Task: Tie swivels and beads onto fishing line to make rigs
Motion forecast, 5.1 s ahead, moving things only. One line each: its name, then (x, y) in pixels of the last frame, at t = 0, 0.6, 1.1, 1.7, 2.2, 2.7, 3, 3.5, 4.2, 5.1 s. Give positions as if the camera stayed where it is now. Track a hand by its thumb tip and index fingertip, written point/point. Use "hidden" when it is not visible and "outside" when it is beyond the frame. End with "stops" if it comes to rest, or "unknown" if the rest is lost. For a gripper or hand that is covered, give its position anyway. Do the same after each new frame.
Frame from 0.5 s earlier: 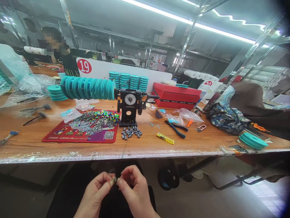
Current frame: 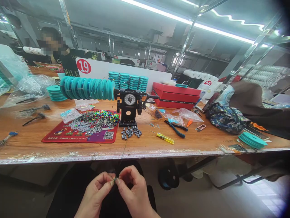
left hand: (115, 180)/(110, 188) (116, 179)/(111, 187) (117, 179)/(111, 188) (116, 179)/(114, 184) (117, 180)/(114, 185) (115, 180)/(113, 185) (116, 181)/(112, 189) (119, 179)/(113, 187) (120, 180)/(114, 188) (120, 180)/(115, 189)
right hand: (119, 180)/(120, 179) (119, 181)/(121, 179) (122, 177)/(123, 176) (120, 181)/(122, 180) (121, 178)/(121, 179) (118, 181)/(122, 179) (121, 179)/(125, 176) (121, 179)/(125, 178) (123, 178)/(126, 177) (119, 190)/(124, 186)

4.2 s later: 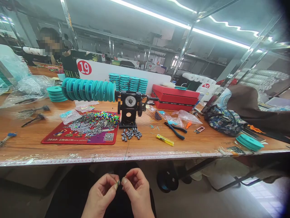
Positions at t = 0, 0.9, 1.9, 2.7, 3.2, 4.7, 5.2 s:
dark fishing line rig with small beads: (119, 182) (119, 183) (120, 184) (123, 176) stops
left hand: (120, 183)/(114, 191) (120, 182)/(115, 191) (122, 186)/(117, 193) (123, 175)/(118, 182) stops
right hand: (123, 180)/(126, 179) (119, 192)/(124, 188) (126, 190)/(123, 195) (127, 185)/(121, 192) (127, 185)/(122, 190) (123, 180)/(121, 191) (122, 178)/(121, 189)

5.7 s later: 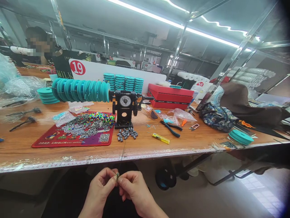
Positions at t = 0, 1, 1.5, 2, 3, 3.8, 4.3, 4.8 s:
right hand: (118, 179)/(118, 189) (121, 184)/(119, 189) (116, 183)/(116, 189) (118, 188)/(117, 184) (119, 180)/(119, 183) (119, 179)/(122, 176) (120, 175)/(125, 172) (120, 175)/(124, 172)

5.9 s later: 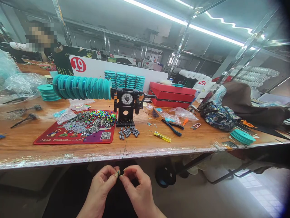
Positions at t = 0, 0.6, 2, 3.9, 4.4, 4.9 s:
dark fishing line rig with small beads: (119, 173) (119, 173) (119, 179) (110, 215) (111, 214) (116, 213)
left hand: (120, 172)/(114, 179) (119, 172)/(114, 179) (119, 179)/(114, 185) unknown
right hand: (123, 178)/(123, 175) (119, 180)/(120, 179) (118, 184)/(123, 187) (124, 200)/(125, 201) (116, 216)/(116, 215) (125, 204)/(127, 212)

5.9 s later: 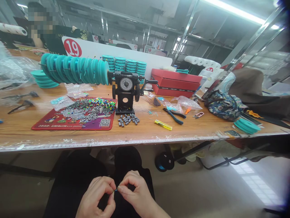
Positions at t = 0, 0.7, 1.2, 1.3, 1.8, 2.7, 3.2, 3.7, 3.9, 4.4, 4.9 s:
dark fishing line rig with small beads: (116, 190) (120, 187) (119, 186) (119, 185) (120, 184) (122, 187) (121, 186) (120, 189) (120, 189) stops
left hand: (111, 193)/(111, 199) (117, 188)/(115, 196) (115, 190)/(115, 195) (116, 190)/(115, 194) (119, 187)/(119, 189) (120, 189)/(120, 194) (117, 192)/(118, 194) (119, 193)/(119, 194) (119, 192)/(119, 194) (120, 192)/(119, 196) (120, 193)/(119, 199)
right hand: (119, 187)/(122, 193) (129, 180)/(132, 186) (123, 184)/(123, 190) (123, 184)/(123, 188) (124, 183)/(126, 187) (130, 181)/(130, 187) (130, 175)/(128, 175) (128, 191)/(125, 197) (128, 193)/(124, 199) (129, 193)/(123, 198) (128, 192)/(126, 200)

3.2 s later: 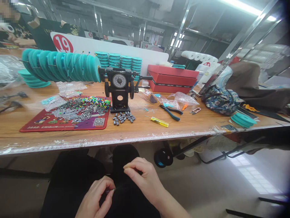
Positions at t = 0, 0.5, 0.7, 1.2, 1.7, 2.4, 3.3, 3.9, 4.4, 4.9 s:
dark fishing line rig with small beads: (116, 186) (116, 189) (116, 189) (117, 190) (118, 190) (118, 191) (120, 193) (120, 196) stops
left hand: (113, 191)/(114, 194) (115, 193)/(115, 194) (115, 192)/(115, 193) (116, 192)/(116, 196) (116, 192)/(115, 199) (117, 192)/(116, 198) (118, 195)/(118, 201) (119, 198)/(121, 200) (116, 201)/(121, 195) (122, 202)/(123, 202)
right hand: (126, 174)/(123, 174) (124, 190)/(121, 197) (124, 192)/(120, 198) (125, 192)/(119, 197) (124, 191)/(122, 199) (124, 192)/(122, 196) (125, 198)/(125, 200) (124, 201)/(124, 204) stops

